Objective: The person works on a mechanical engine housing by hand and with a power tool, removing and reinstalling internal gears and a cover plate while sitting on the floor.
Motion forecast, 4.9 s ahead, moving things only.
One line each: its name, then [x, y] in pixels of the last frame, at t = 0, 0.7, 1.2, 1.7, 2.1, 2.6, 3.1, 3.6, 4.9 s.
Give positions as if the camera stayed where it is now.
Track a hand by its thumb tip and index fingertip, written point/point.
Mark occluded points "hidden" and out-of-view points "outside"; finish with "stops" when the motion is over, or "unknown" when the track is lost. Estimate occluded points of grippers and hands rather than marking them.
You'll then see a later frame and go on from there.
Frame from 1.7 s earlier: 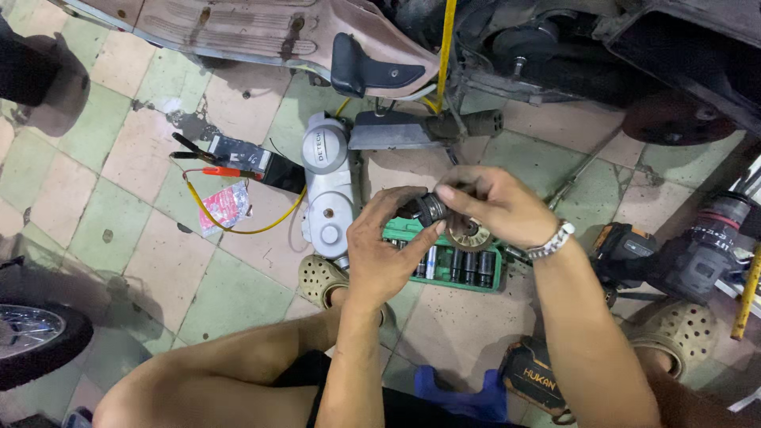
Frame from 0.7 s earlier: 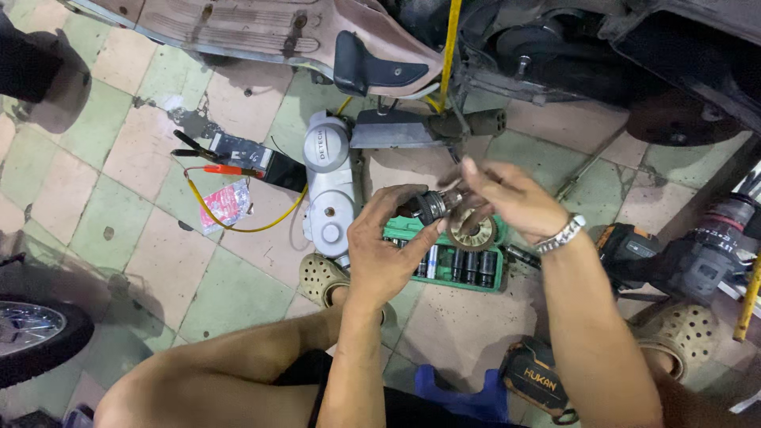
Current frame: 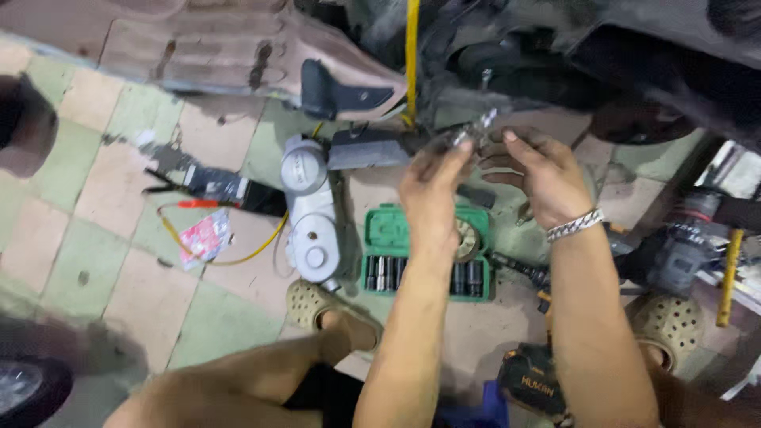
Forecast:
small metal starter pinion gear: [472, 131] [504, 84] [505, 82] [508, 82] [517, 122] [518, 93] [511, 77] [509, 72] [509, 66]
left hand: [462, 150]/[453, 138] [499, 88]/[498, 98] [498, 87]/[497, 98] [489, 87]/[501, 86] [494, 122]/[498, 121] [513, 100]/[504, 98] [504, 81]/[496, 78] [500, 72]/[494, 73] [395, 227]/[389, 227]
right hand: [508, 133]/[495, 133] [508, 103]/[523, 90] [510, 97]/[524, 87] [512, 91]/[529, 82] [541, 97]/[531, 104] [522, 106]/[521, 105] [512, 93]/[513, 93] [510, 86]/[514, 89] [485, 249]/[492, 231]

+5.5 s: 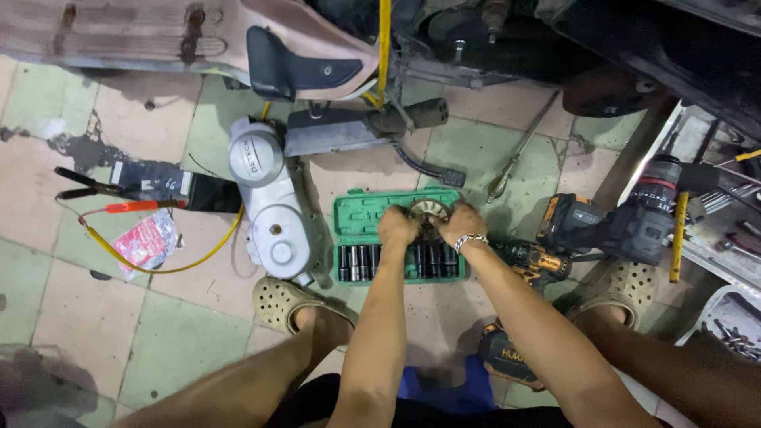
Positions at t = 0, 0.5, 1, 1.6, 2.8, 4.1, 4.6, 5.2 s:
large toothed pulley plate with fins: [429, 216] [434, 199] [451, 171] [468, 80] [463, 60] [462, 61] [460, 51] [455, 59]
left hand: [423, 218]/[403, 214] [425, 197]/[415, 185] [441, 171]/[429, 157] [458, 88]/[426, 64] [452, 71]/[425, 47] [452, 68]/[430, 41] [449, 60]/[423, 37] [445, 73]/[416, 51]
right hand: [431, 220]/[459, 208] [439, 197]/[454, 196] [457, 168]/[464, 167] [472, 92]/[498, 76] [469, 73]/[491, 58] [472, 73]/[491, 63] [474, 61]/[496, 54] [479, 72]/[516, 59]

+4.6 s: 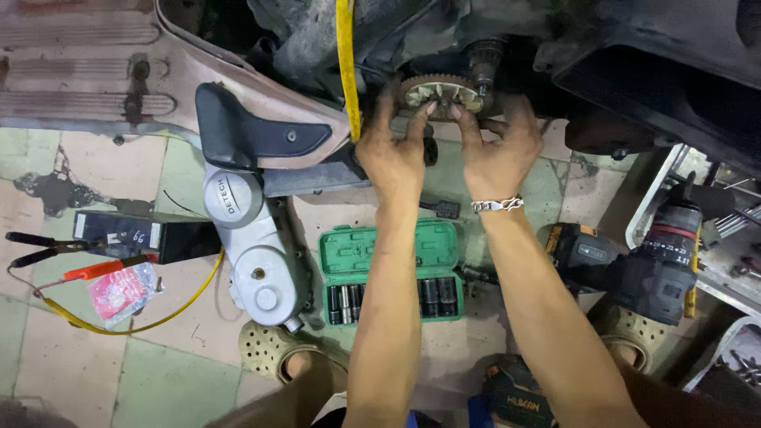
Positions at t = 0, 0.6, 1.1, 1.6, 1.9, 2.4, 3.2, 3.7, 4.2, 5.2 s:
orange and black cordless impact wrench: [511, 333] [511, 333] [511, 333] [530, 333] [540, 334] [543, 331] [445, 259] [441, 245] stops
left hand: [430, 106]/[398, 81] [427, 118]/[392, 96] [418, 263]/[402, 250] [449, 248]/[443, 235] [465, 236]/[458, 231] [472, 191]/[477, 193] [424, 129]/[447, 129] [428, 117]/[448, 123] stops
right hand: [458, 107]/[485, 97] [464, 121]/[507, 109] [518, 281]/[543, 284] [520, 321]/[548, 328] [513, 337]/[517, 337] [508, 312]/[518, 308] [426, 258]/[444, 236] [429, 241]/[444, 224] [427, 241]/[445, 228] [430, 230]/[451, 218]

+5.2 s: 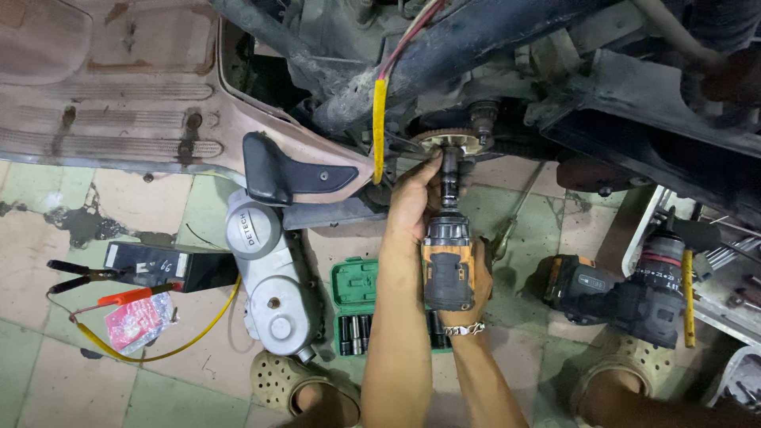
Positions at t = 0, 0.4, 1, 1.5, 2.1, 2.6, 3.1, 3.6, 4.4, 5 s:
orange and black cordless impact wrench: [449, 264] [448, 267] [448, 264] [451, 265] [467, 277] [524, 330] [518, 343] [530, 347] hidden hidden
small dark metal nut: hidden hidden hidden hidden hidden [448, 161] [442, 158] [442, 155] [439, 148] [438, 146]
left hand: [436, 154]/[455, 156] [434, 156]/[456, 158] [434, 156]/[451, 159] [436, 156]/[452, 157] [434, 160]/[447, 161] [443, 182]/[431, 194] [440, 168]/[432, 159] [430, 162]/[437, 153] [442, 153]/[435, 150] [443, 149]/[431, 149]
right hand: [439, 253]/[458, 241] [435, 253]/[452, 249] [437, 252]/[456, 242] [439, 249]/[450, 246] [457, 277]/[463, 260] [494, 328]/[500, 315] [488, 327]/[500, 317] [494, 321]/[516, 313] unknown

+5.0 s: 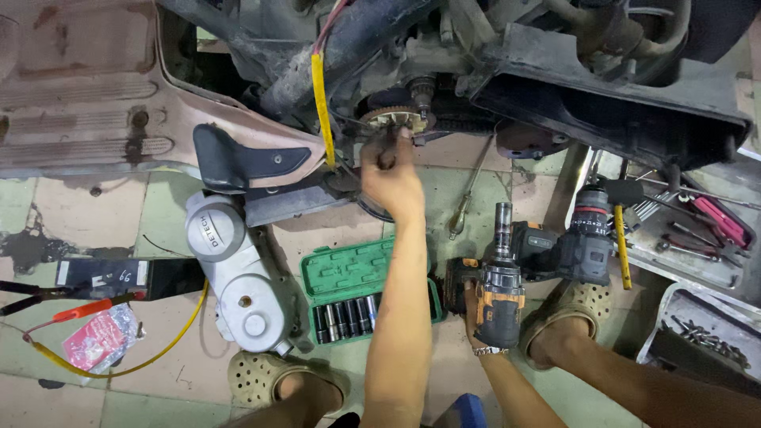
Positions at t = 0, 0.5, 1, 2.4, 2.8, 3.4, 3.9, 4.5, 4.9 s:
orange and black cordless impact wrench: hidden hidden hidden hidden hidden [491, 296] [420, 250] [407, 235] [414, 234]
small dark metal nut: [396, 131] [401, 138] [397, 148] [397, 140] [400, 143] stops
left hand: [400, 132]/[389, 134] [389, 141]/[408, 140] [411, 150]/[384, 149] [398, 137]/[411, 157] [392, 142]/[406, 146] [425, 190]/[407, 194] [409, 173]/[417, 176] [399, 160]/[411, 167] [413, 159]/[414, 159]

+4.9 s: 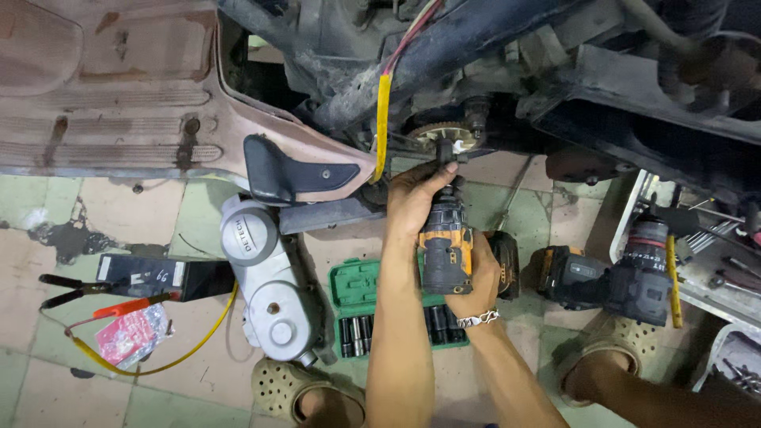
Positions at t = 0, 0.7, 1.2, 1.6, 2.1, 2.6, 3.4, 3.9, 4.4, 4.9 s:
large toothed pulley plate with fins: [445, 137] [445, 137] [445, 137] [445, 137] [445, 137] [445, 137] [445, 137] [445, 137] [429, 150] [445, 158]
orange and black cordless impact wrench: [448, 247] [448, 247] [450, 246] [451, 260] [476, 298] [453, 263] [441, 253] [462, 274] [502, 292] [517, 297]
left hand: [453, 170]/[452, 170] [448, 169]/[451, 171] [451, 169]/[452, 171] [450, 184]/[454, 186] [485, 235]/[469, 235] [450, 195]/[446, 204] [442, 182]/[451, 191] [412, 150]/[450, 152] [420, 142]/[426, 146] [444, 141]/[440, 140]
right hand: [442, 253]/[454, 240] [445, 252]/[469, 226] [446, 253]/[470, 225] [448, 277]/[480, 239] [463, 303]/[473, 287] [441, 269]/[455, 253] [439, 263]/[457, 241] [453, 278]/[459, 263] [490, 304]/[495, 289] [500, 304]/[505, 292]

